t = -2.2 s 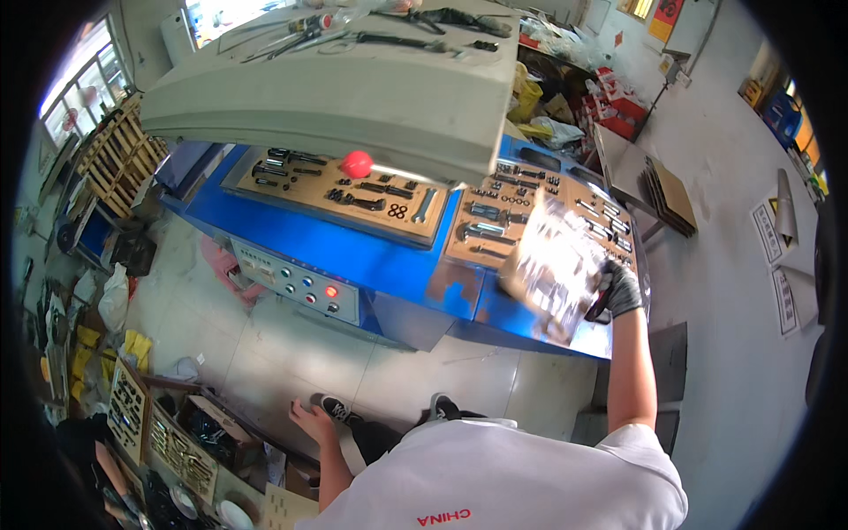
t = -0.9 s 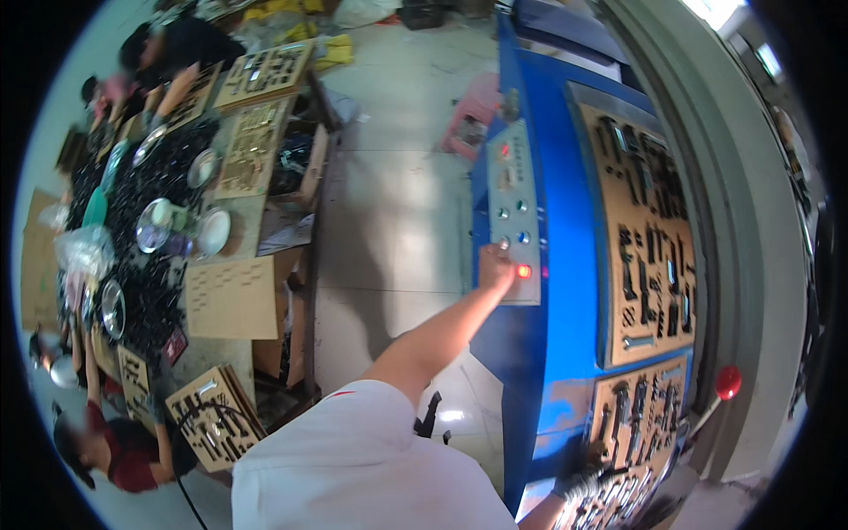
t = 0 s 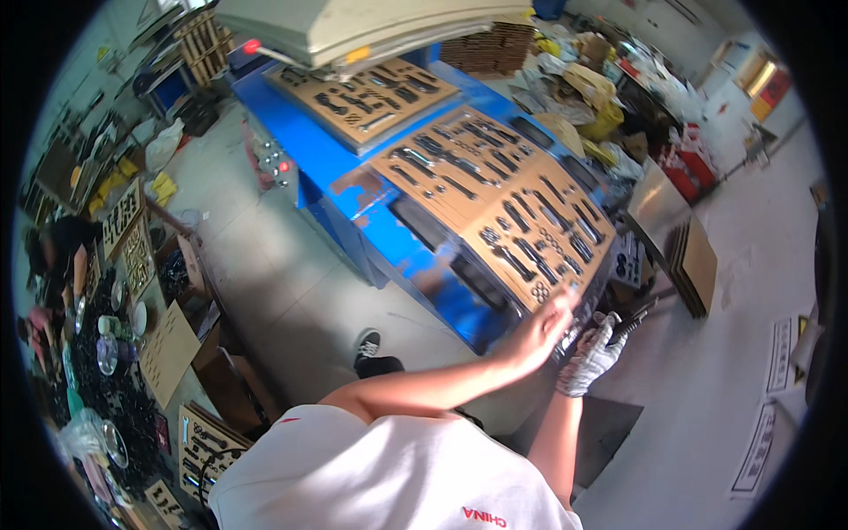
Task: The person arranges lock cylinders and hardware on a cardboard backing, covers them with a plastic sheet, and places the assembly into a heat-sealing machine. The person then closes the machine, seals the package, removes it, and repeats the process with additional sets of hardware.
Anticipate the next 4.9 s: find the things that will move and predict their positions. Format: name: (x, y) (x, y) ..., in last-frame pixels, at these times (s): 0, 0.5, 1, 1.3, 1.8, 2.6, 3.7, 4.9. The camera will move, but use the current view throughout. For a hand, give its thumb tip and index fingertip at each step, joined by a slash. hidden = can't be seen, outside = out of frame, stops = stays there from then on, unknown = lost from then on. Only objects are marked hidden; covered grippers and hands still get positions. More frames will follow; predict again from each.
folding cardboard hardware board: (501, 196) (501, 210) (497, 217) (498, 226) (508, 225) (580, 246) (491, 215) (494, 219)
utility knife: (633, 322) (615, 298) (641, 260) (588, 169) (510, 324) (586, 214) (386, 207) (478, 140)
clear plastic film offcut: hidden hidden hidden hidden (507, 349) (626, 286) (428, 161) (403, 170)
left hand: (568, 316)/(575, 310) (372, 188)/(370, 193) (364, 218)/(365, 223) (440, 340)/(445, 343) (475, 362)/(477, 356) (603, 366)/(607, 364) (342, 223)/(344, 235) (337, 187)/(333, 197)
right hand: (600, 317)/(605, 311) (605, 294)/(597, 301) (614, 266)/(621, 261) (585, 176)/(584, 163) (522, 323)/(504, 312) (594, 213)/(589, 203) (405, 205)/(399, 198) (490, 141)/(488, 137)

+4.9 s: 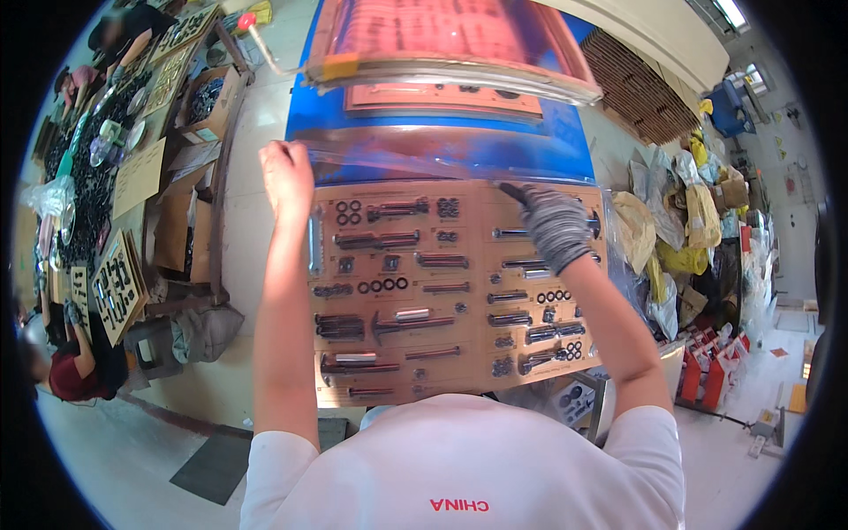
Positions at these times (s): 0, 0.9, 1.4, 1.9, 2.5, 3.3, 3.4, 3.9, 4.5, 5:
folding cardboard hardware board: (457, 291) (457, 291) (465, 274) (488, 276) (469, 281) (472, 289) (472, 289) (469, 292) (464, 297) (497, 325)
utility knife: (513, 192) (610, 200) (608, 208) (614, 370) (564, 247) (532, 198) (510, 198) (486, 204) (508, 307) (519, 392)
clear plastic film offcut: (398, 162) (443, 146) (598, 248) (623, 254) (642, 275) hidden hidden hidden hidden hidden
left hand: (294, 142)/(289, 148) (246, 121)/(238, 129) (593, 169)/(580, 159) (649, 179)/(653, 168) (476, 178)/(486, 165) (425, 137)/(425, 141) (349, 146)/(340, 141) (451, 264)/(449, 228) (447, 257)/(443, 224) (270, 268)/(278, 251)
right hand: (524, 205)/(529, 197) (612, 213)/(613, 204) (606, 220)/(607, 204) (612, 374)/(607, 362) (568, 260)/(568, 236) (533, 215)/(532, 195) (514, 218)/(516, 196) (489, 217)/(489, 192) (486, 434)/(485, 412) (514, 406)/(516, 391)

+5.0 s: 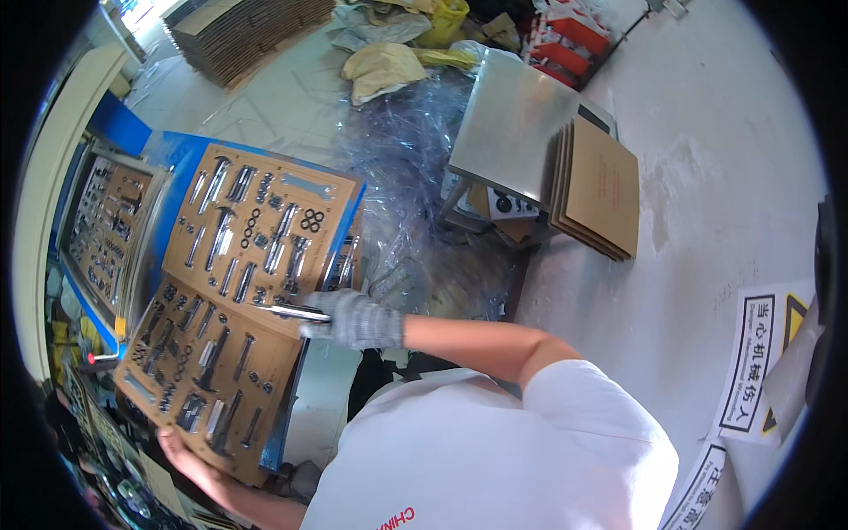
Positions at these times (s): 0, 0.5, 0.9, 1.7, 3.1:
folding cardboard hardware board: (232, 307) (237, 246) (224, 243) (521, 153) (603, 195)
utility knife: (299, 313) (285, 121) (282, 149) (587, 173) (577, 128)
left hand: (169, 429)/(169, 418) (216, 313)/(217, 313) (220, 310)/(225, 305) (450, 170)/(453, 164) (604, 239)/(597, 242)
right hand: (302, 327)/(307, 312) (282, 153)/(291, 159) (280, 172)/(296, 167) (570, 179)/(571, 188) (592, 138)/(591, 139)

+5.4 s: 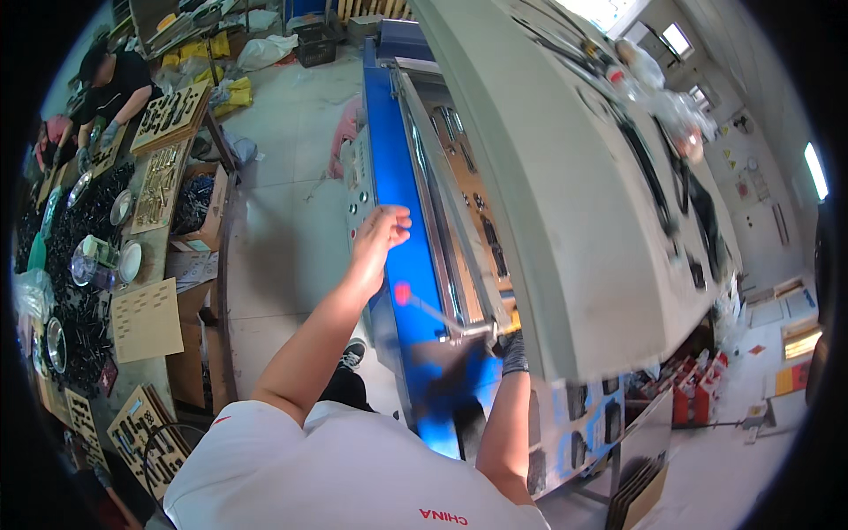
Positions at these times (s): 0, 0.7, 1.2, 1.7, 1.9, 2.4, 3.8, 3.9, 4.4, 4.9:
folding cardboard hardware board: (474, 212) (466, 219) (458, 225) (480, 390) (527, 349) (526, 407) (541, 442) (549, 434) stops
utility knife: hidden hidden hidden hidden (553, 422) (564, 519) (624, 332) (643, 333) hidden hidden
film clamp frame with red-knob lever: (403, 293) (396, 341) (396, 341) (396, 341) (396, 341) (396, 341) (396, 341) (376, 302) (381, 276) (387, 283)
left hand: (396, 218)/(407, 221) (465, 171)/(476, 174) (437, 183)/(446, 190) (441, 278)/(452, 280) (434, 293)/(440, 289) (487, 456)/(483, 463) (446, 357)/(443, 363) (417, 300)/(423, 306) (414, 270)/(401, 280) (416, 266)/(404, 282)
right hand: (526, 319)/(523, 319) (549, 351)/(546, 351) (550, 367)/(549, 367) (539, 405)/(539, 400) (532, 420)/(535, 418) (545, 518)/(548, 516) (609, 335)/(613, 334) (620, 330)/(624, 328) (534, 307)/(538, 309) (501, 346)/(505, 331)

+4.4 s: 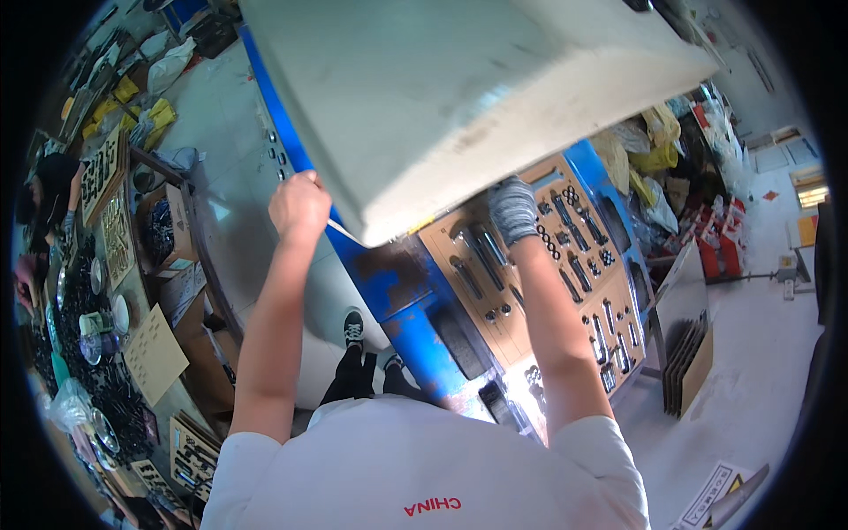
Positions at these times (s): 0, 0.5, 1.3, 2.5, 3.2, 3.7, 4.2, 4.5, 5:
folding cardboard hardware board: (192, 461) (192, 461) (192, 461) (192, 461) (199, 461) (192, 463) (150, 426) (120, 352) (163, 150)
film clamp frame with red-knob lever: (299, 199) (299, 203) (282, 201) (239, 42) stops
left hand: (319, 175)/(316, 193) (321, 171)/(320, 194) (331, 170)/(332, 188) (213, 401)/(213, 401) (260, 465)/(261, 458) (253, 473)/(253, 466) (207, 466)/(209, 459) (163, 403)/(170, 398) (159, 203)/(169, 205)
right hand: (487, 167)/(498, 170) (462, 225)/(463, 206) (474, 244)/(464, 237) (273, 303)/(269, 300) (173, 420)/(175, 413) (173, 416)/(178, 413) (151, 366)/(157, 364) (149, 280)/(155, 282) (274, 104)/(277, 112)

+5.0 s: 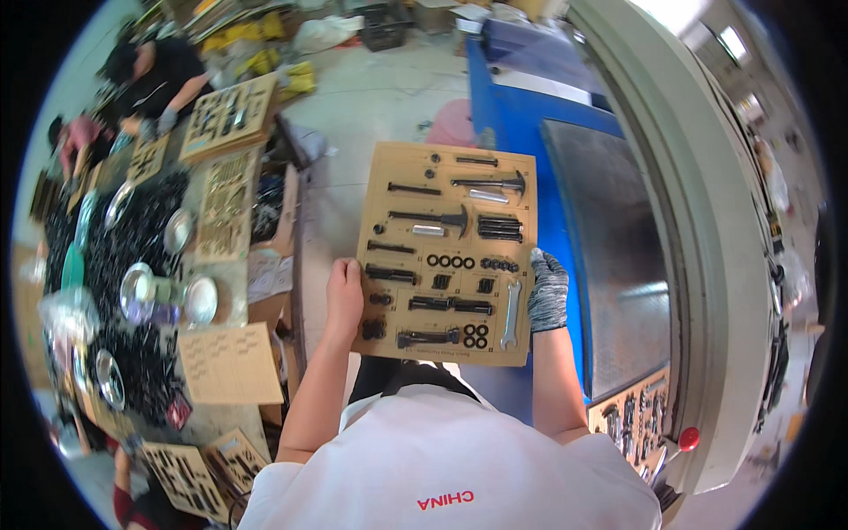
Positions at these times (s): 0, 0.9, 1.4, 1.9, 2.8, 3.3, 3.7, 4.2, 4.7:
folding cardboard hardware board: (447, 254) (574, 199) (573, 202) (571, 248) (555, 265) (592, 255) (600, 246) (602, 250) (592, 251)
left hand: (354, 259)/(360, 262) (574, 148)/(570, 152) (581, 148)/(579, 150) (604, 237)/(599, 239) (547, 263)/(537, 267) (553, 272)/(541, 282) (525, 156)/(515, 135) (533, 150)/(534, 136) (536, 152)/(537, 135)
right hand: (535, 249)/(529, 253) (617, 294)/(613, 296) (611, 299)/(607, 302) (616, 395)/(611, 397) (608, 379)/(608, 380) (593, 396)/(596, 395) (568, 405)/(575, 405) (571, 397)/(579, 399) (571, 391)/(578, 394)

